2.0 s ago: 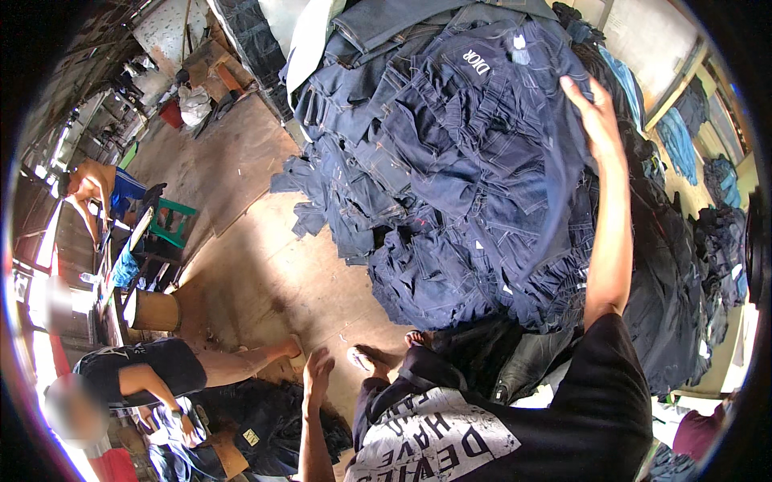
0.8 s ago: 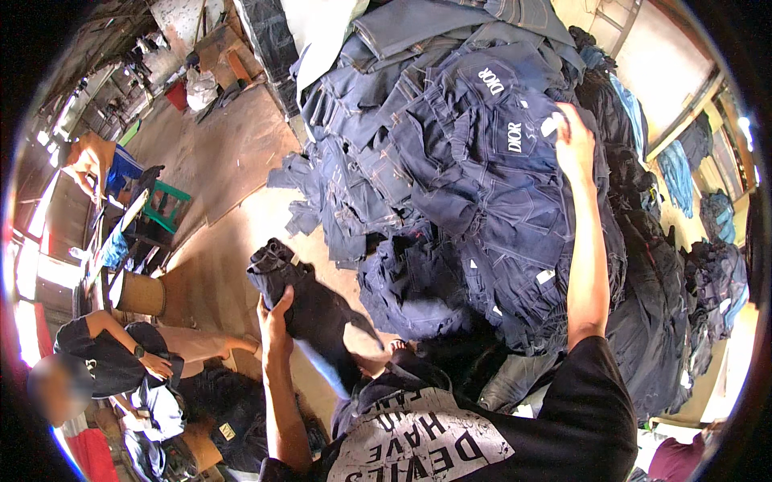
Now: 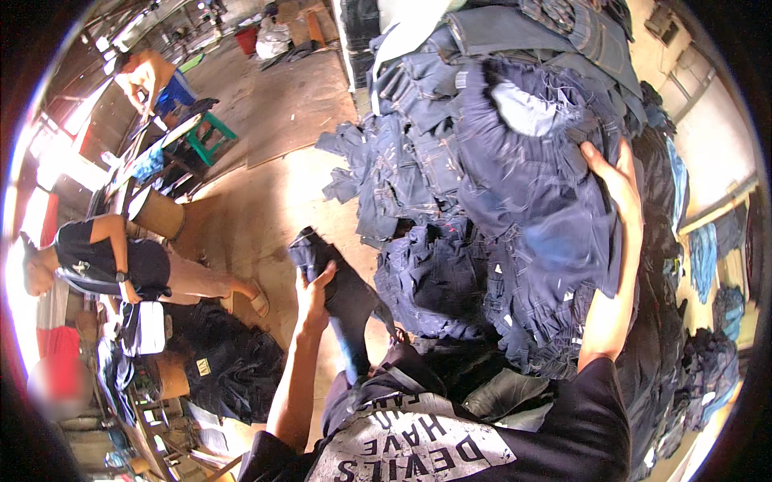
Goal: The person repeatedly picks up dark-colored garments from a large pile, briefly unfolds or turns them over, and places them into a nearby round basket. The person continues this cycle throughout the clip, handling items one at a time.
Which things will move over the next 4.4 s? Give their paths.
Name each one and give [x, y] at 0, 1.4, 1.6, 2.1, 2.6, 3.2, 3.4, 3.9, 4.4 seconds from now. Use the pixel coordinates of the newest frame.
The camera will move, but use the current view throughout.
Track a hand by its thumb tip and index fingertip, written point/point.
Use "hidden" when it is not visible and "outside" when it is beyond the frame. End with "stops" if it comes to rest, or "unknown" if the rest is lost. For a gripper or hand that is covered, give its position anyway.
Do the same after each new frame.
navy denim shorts: [341, 299] outside outside outside outside stops
navy denim shorts: [543, 193] outside outside outside hidden hidden hidden hidden hidden
navy denim shorts: [549, 123] [549, 123] [549, 123] [549, 123] [549, 123] [549, 123] [549, 123] [554, 156] [557, 164]
left hand: [334, 263]/[321, 254] outside outside outside outside [332, 448]/[322, 437] [314, 414]/[306, 404] [346, 344]/[340, 328] [346, 322]/[343, 305]
right hand: [581, 146]/[587, 121] outside outside outside outside/[268, 480] [438, 330]/[442, 316] [495, 252]/[503, 236] [532, 173]/[527, 145] [541, 172]/[547, 163]

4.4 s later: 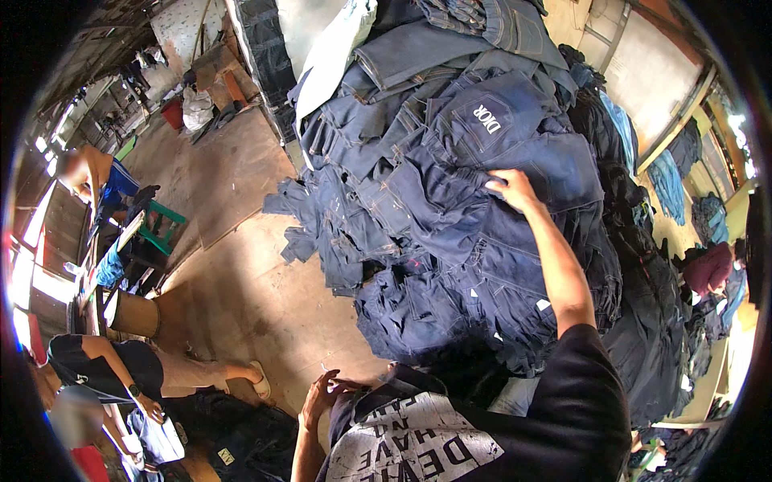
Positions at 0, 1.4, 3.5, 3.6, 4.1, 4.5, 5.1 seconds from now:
navy denim shorts: [501, 163] [424, 381] [490, 422] stops
navy denim shorts: hidden [509, 204] [495, 197] [498, 203] [509, 239] [500, 240] [455, 360]
left hand: [345, 385]/[337, 370] [364, 350]/[364, 342] [394, 365]/[397, 351] [402, 338]/[406, 323] [491, 277]/[496, 253] [474, 251]/[470, 224] [430, 317]/[459, 328]
right hand: [488, 185]/[491, 173] [459, 410]/[466, 406] [549, 223]/[564, 226] [555, 229]/[563, 230] [557, 242]/[597, 232] [533, 218]/[544, 213] [491, 356]/[517, 300]

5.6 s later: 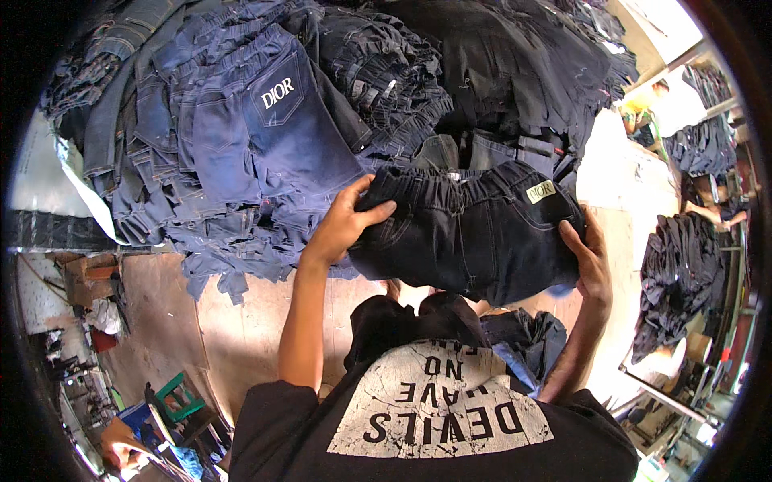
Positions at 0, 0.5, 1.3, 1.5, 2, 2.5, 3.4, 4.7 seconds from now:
navy denim shorts: [468, 235] [446, 231] [446, 231] [446, 231] [446, 231] hidden hidden hidden
navy denim shorts: [259, 120] [259, 120] [267, 131] [244, 134] [347, 273] [478, 244] [443, 222] [443, 222]
navy denim shorts: hidden hidden hidden hidden [264, 122] [264, 122] [264, 122] [383, 222]
left hand: [393, 210]/[388, 188] [442, 254]/[437, 231] [285, 209]/[276, 196] [197, 155]/[186, 154] [263, 303]/[290, 276] [401, 201]/[398, 188] [437, 247]/[434, 224] [346, 240]/[355, 193]
right hand: [561, 224]/[564, 204] [445, 243]/[449, 216] [281, 52]/[287, 42] [221, 155]/[219, 149] [393, 228]/[383, 184] [558, 229]/[551, 221] [446, 202]/[454, 181] [474, 234]/[481, 176]

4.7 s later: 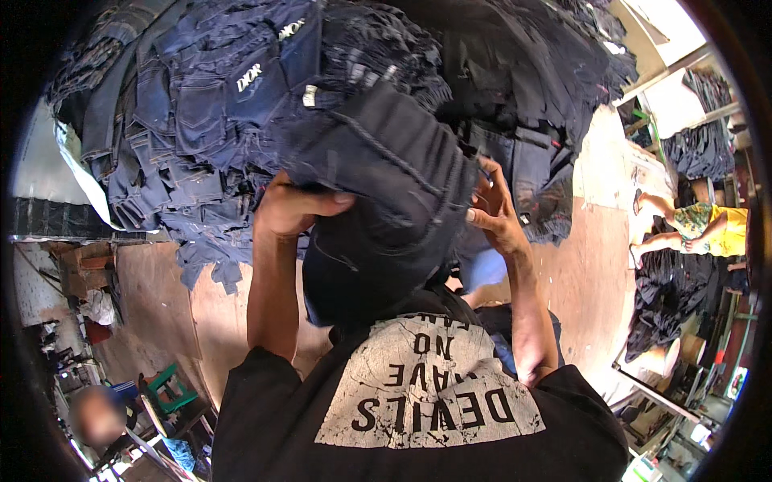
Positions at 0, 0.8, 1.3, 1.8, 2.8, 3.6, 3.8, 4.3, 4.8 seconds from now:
navy denim shorts: [380, 199] [454, 218] [448, 225] [448, 225] [448, 225] hidden hidden hidden hidden
navy denim shorts: [223, 94] [223, 94] [223, 94] [223, 94] [294, 226] [450, 213] [450, 219] stops
navy denim shorts: [296, 42] [296, 42] [296, 42] [296, 42] [296, 42] [296, 42] [296, 42] [296, 42] [243, 72]
left hand: [342, 211]/[352, 166] [403, 210]/[385, 179] [438, 219]/[435, 183] [336, 225]/[331, 210] [264, 219]/[265, 171] [417, 190]/[395, 160] [443, 238]/[442, 205] [406, 239]/[407, 221] [265, 216]/[259, 203]
right hand: [470, 217]/[478, 160] [488, 209]/[515, 186] [449, 239]/[456, 211] [310, 90]/[318, 70] [375, 180]/[382, 134] [491, 204]/[514, 179] [461, 239]/[475, 205] [396, 130]/[401, 107] [317, 23]/[331, 9]

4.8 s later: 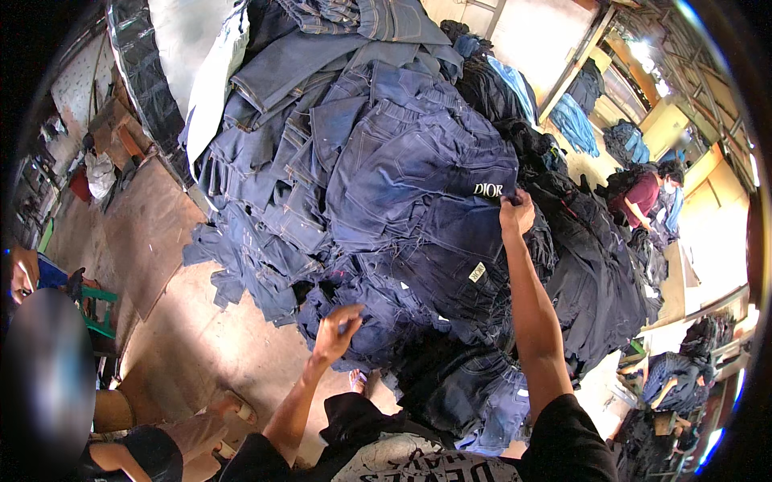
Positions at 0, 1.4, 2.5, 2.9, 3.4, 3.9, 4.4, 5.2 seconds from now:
navy denim shorts: [422, 181] [508, 428] [474, 401] [474, 401] [474, 401] [474, 401] [474, 401] hidden
navy denim shorts: hidden [416, 171] [416, 171] [416, 171] [405, 176] [402, 218] [404, 281] [537, 434]
navy denim shorts: hidden [490, 171] [490, 171] [490, 171] [492, 178] [478, 207] [459, 243] [459, 243]
left hand: [359, 321]/[360, 307] [460, 401]/[457, 389] [468, 375]/[476, 366] [501, 193]/[463, 159] [453, 204]/[462, 191] [444, 277]/[444, 257] [402, 238]/[394, 214] [488, 386]/[481, 364]
right hand: [501, 197]/[515, 192] [549, 438]/[552, 424] [489, 388]/[507, 371] [468, 382]/[480, 368] [504, 313]/[508, 306] [463, 214]/[490, 200] [410, 309]/[407, 298] [557, 434]/[554, 427]

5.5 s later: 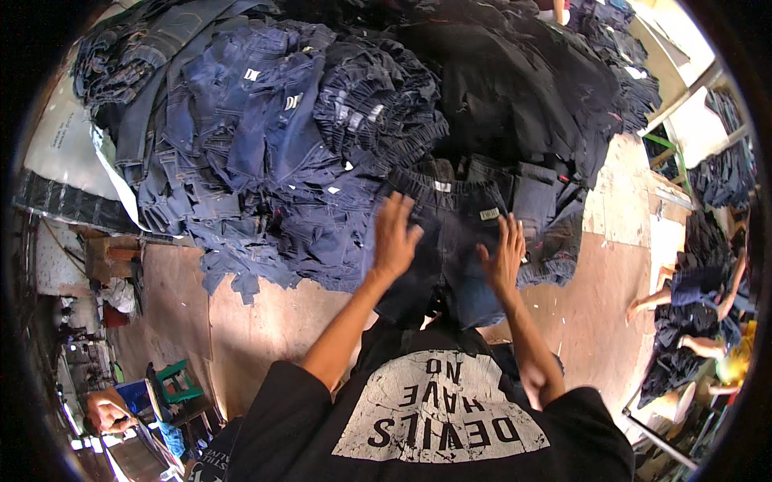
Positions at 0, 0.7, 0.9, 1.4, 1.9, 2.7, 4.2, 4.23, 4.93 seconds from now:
navy denim shorts: [444, 247] [365, 257] [365, 257] [365, 257] hidden hidden hidden hidden hidden
navy denim shorts: [277, 127] [277, 127] [278, 133] [241, 204] [395, 263] [437, 258] stops
navy denim shorts: [227, 87] [227, 87] [227, 87] [227, 87] [227, 87] [227, 87] [255, 97] [253, 98] [261, 108]
left hand: [420, 229]/[406, 199] [361, 247]/[354, 224] [293, 224]/[282, 206] [218, 190]/[214, 186] [319, 253]/[315, 222] [429, 258]/[426, 225] [309, 337]/[307, 333] [311, 338]/[309, 334] [260, 264]/[258, 259]
right hand: [485, 243]/[503, 219] [335, 95]/[357, 76] [313, 69]/[336, 58] [271, 217]/[249, 201] [481, 277]/[493, 256] [449, 237]/[453, 211] [275, 76]/[309, 63] [270, 77]/[302, 67] [305, 72]/[328, 62]

